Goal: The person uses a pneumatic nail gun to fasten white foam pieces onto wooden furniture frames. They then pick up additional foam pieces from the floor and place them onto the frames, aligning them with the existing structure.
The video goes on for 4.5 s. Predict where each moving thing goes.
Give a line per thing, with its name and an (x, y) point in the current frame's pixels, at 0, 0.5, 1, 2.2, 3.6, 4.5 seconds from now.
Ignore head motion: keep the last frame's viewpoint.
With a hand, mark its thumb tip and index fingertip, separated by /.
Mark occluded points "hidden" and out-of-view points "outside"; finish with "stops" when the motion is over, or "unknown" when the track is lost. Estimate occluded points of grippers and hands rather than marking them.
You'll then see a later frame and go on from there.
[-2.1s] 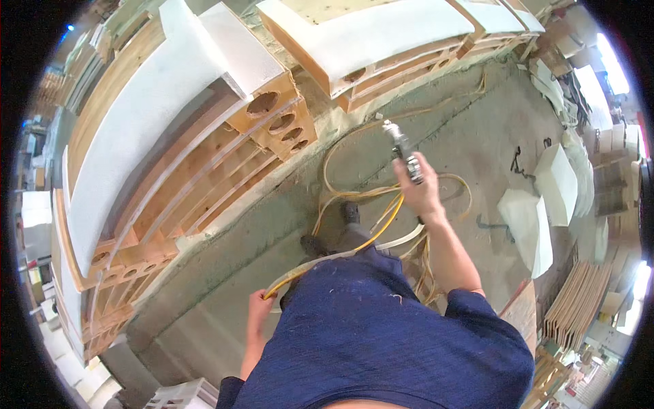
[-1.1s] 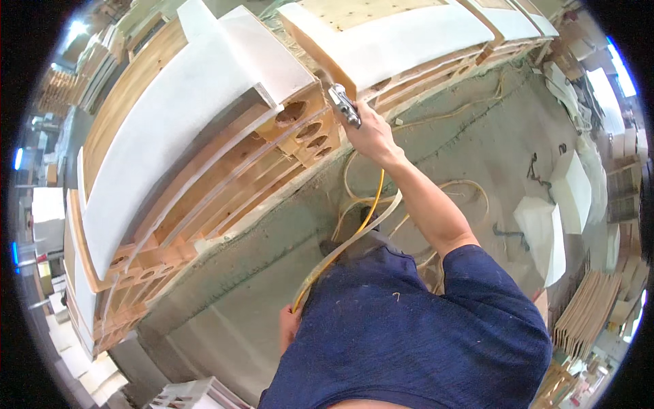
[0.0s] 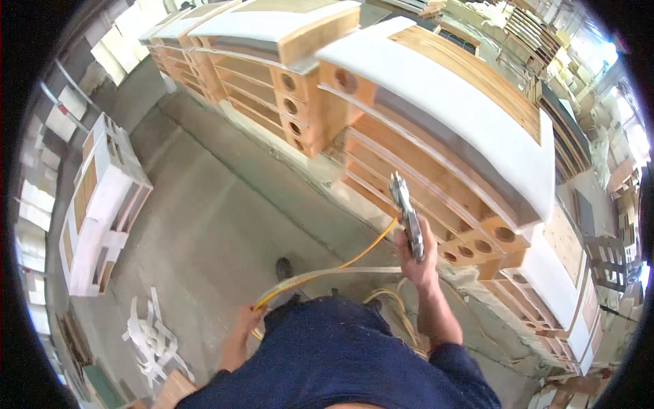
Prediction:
metal pneumatic spray gun: (407, 213) (269, 99) (299, 69) (300, 79) (249, 116) (253, 134)
yellow and clear hose pair: (329, 271) (238, 229) (230, 188) (220, 155) (213, 136) (213, 139)
left hand: (265, 307)/(264, 313) (202, 285)/(201, 293) (183, 245)/(181, 251) (167, 170)/(162, 174) (201, 129)/(197, 130) (201, 129)/(197, 128)
right hand: (395, 235)/(407, 214) (255, 111)/(270, 111) (285, 75)/(294, 82) (284, 80)/(289, 87) (244, 112)/(246, 121) (247, 131)/(247, 138)

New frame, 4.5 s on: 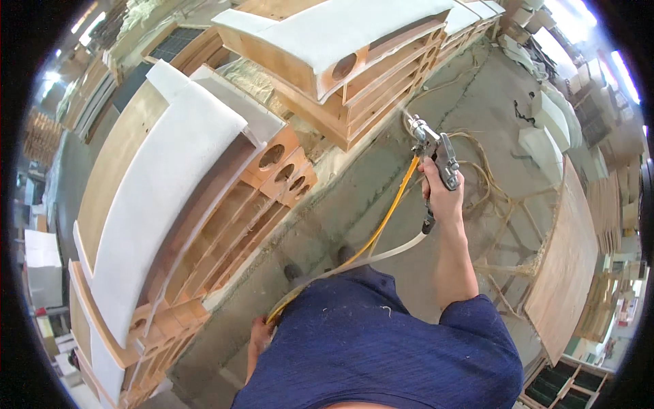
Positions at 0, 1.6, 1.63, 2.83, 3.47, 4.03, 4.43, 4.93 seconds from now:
metal pneumatic spray gun: (435, 149) (336, 139) (322, 139) (178, 405) (125, 365) (154, 383) (175, 408) (187, 402)
yellow and clear hose pair: (345, 266) (312, 280) (298, 280) outside outside outside outside outside
left hand: (278, 317)/(272, 325) (273, 321)/(270, 325) (274, 324)/(272, 328) outside outside outside outside outside
right hand: (429, 159)/(424, 167) (332, 165)/(338, 171) (319, 167)/(323, 169) outside/(186, 404) (131, 375)/(136, 366) (160, 393)/(161, 384) outside (190, 408)/(191, 402)

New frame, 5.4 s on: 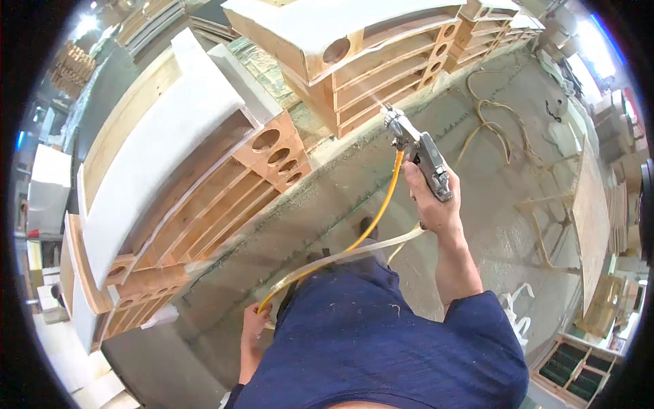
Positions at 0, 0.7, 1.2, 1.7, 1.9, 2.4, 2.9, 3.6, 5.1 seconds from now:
metal pneumatic spray gun: (421, 151) (422, 156) (269, 86) (272, 97) (330, 134) (187, 248) (125, 340) (104, 309) (138, 345)
yellow and clear hose pair: (340, 256) (344, 265) (280, 233) (274, 247) (295, 262) (225, 307) (188, 362) (170, 360) (174, 372)
left hand: (271, 306)/(272, 311) (269, 306)/(265, 314) (247, 295)/(248, 299) (241, 290)/(241, 292) (242, 295)/(243, 295) (249, 349)/(252, 352) (231, 383)/(234, 386) (217, 392)/(221, 396) (190, 393)/(191, 394)
right hand: (404, 169)/(408, 166) (410, 168)/(412, 168) (261, 104)/(279, 95) (262, 112)/(281, 111) (317, 147)/(328, 148) (200, 267)/(186, 249) (132, 347)/(126, 338) (110, 322)/(113, 316) (143, 355)/(140, 346)

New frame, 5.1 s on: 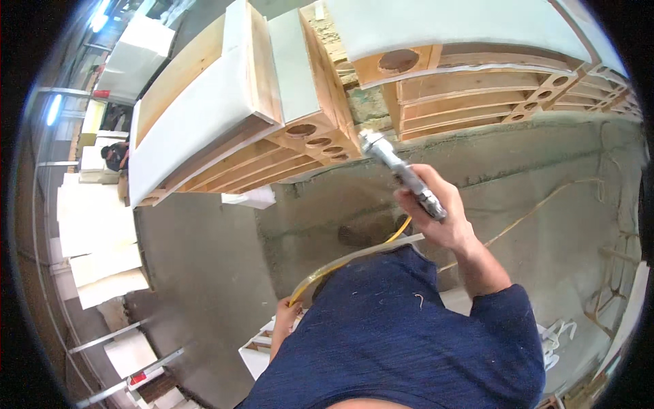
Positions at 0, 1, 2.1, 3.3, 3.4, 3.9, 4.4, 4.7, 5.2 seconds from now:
metal pneumatic spray gun: (403, 173) (376, 235) (258, 93) (316, 215) (290, 217) (177, 253) (143, 249) (140, 281) (152, 320)
yellow and clear hose pair: (347, 258) (308, 262) (280, 214) (238, 261) (236, 261) (201, 279) (171, 292) (190, 283) (165, 286)
left hand: (302, 300)/(302, 301) (260, 253)/(260, 256) (251, 232)/(251, 232) (226, 285)/(225, 289) (225, 290)/(225, 293) (226, 312)/(227, 315) (199, 328)/(203, 331) (251, 290)/(254, 291) (196, 257)/(199, 258)
right hand: (401, 195)/(403, 176) (359, 244)/(366, 248) (248, 112)/(270, 105) (336, 236)/(303, 214) (312, 238)/(280, 217) (177, 261)/(179, 248) (149, 257)/(149, 255) (143, 282)/(147, 282) (150, 314)/(153, 321)

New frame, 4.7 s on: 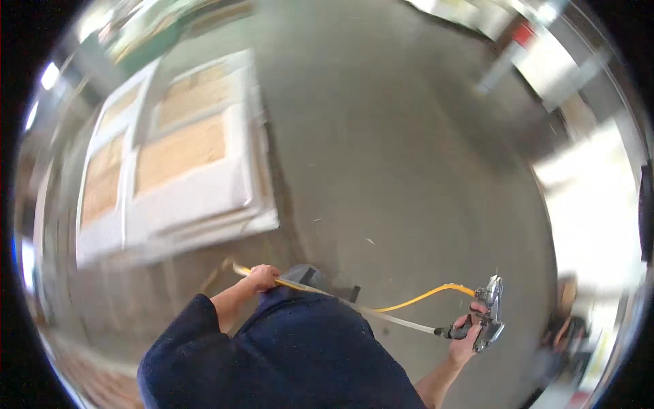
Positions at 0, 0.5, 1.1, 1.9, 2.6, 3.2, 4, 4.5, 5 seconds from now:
metal pneumatic spray gun: (486, 317) (440, 250) outside outside outside outside outside outside outside
yellow and clear hose pair: (360, 308) (426, 297) (484, 341) (493, 371) (490, 349) (474, 329) (476, 314) (476, 356) (494, 337)
left hand: (275, 281)/(274, 276) (374, 325)/(369, 322) (435, 352)/(431, 352) (430, 376)/(425, 377) (428, 381)/(426, 380) (425, 363)/(422, 362) (425, 336)/(425, 337) (430, 331)/(427, 332) (434, 331)/(429, 332)
right hand: (472, 322)/(474, 306) (454, 262)/(435, 251) outside outside outside outside outside outside outside

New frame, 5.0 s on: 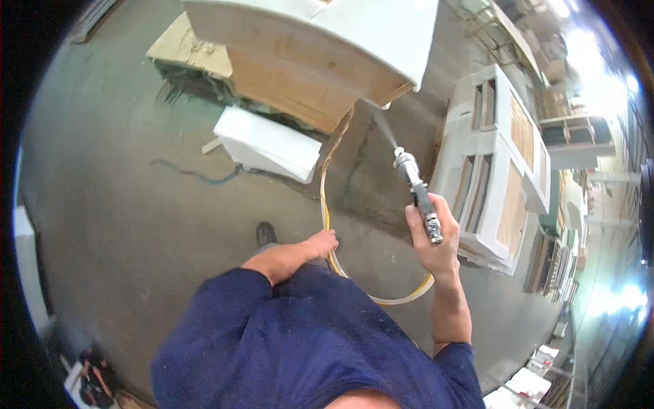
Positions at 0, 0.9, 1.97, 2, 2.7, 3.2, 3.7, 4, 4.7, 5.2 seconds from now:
metal pneumatic spray gun: (419, 194) (376, 235) (300, 241) (302, 241) (294, 235) (286, 229) (344, 276) (360, 286) (370, 287) (399, 279)
yellow and clear hose pair: (388, 302) (371, 274) (247, 268) (248, 269) (238, 259) (254, 264) (284, 293) (293, 304) (275, 298) (329, 312)
narrow white foam strip: (212, 145) (212, 145) (212, 145) (212, 145) (220, 137) (197, 165) (325, 209) (382, 217) (392, 228) (426, 233)
left hand: (327, 255)/(330, 250) (223, 232)/(221, 228) (207, 155)/(204, 150) (207, 154)/(204, 148) (213, 141)/(213, 142) (192, 180)/(193, 177) (306, 245)/(312, 229) (333, 255)/(345, 240) (345, 258)/(372, 243) (387, 237)/(395, 240)
right hand: (408, 214)/(420, 197) (372, 246)/(377, 234) (290, 245)/(298, 244) (291, 247)/(300, 246) (284, 238)/(291, 241) (274, 235)/(279, 236) (331, 287)/(334, 276) (355, 295)/(356, 279) (366, 298)/(361, 280) (394, 286)/(389, 273)

